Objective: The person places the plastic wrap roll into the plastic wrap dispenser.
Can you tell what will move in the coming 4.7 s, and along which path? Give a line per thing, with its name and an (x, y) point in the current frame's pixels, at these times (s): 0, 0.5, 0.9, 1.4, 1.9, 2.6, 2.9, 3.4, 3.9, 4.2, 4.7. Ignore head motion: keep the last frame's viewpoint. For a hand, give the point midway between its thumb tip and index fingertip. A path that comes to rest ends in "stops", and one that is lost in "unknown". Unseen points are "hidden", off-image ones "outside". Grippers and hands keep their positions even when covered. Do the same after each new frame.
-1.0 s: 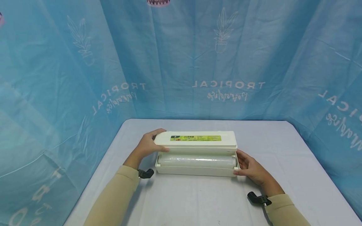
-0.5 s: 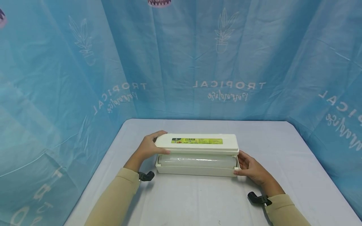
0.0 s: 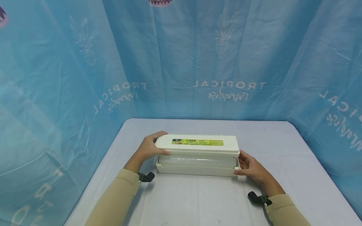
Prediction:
left hand: (166, 143) (167, 144) (167, 145) (168, 145) (167, 147) (166, 150) (166, 152) (167, 153) stops
right hand: (229, 159) (229, 159) (231, 155) (229, 150) (226, 150) (226, 153) (226, 154) stops

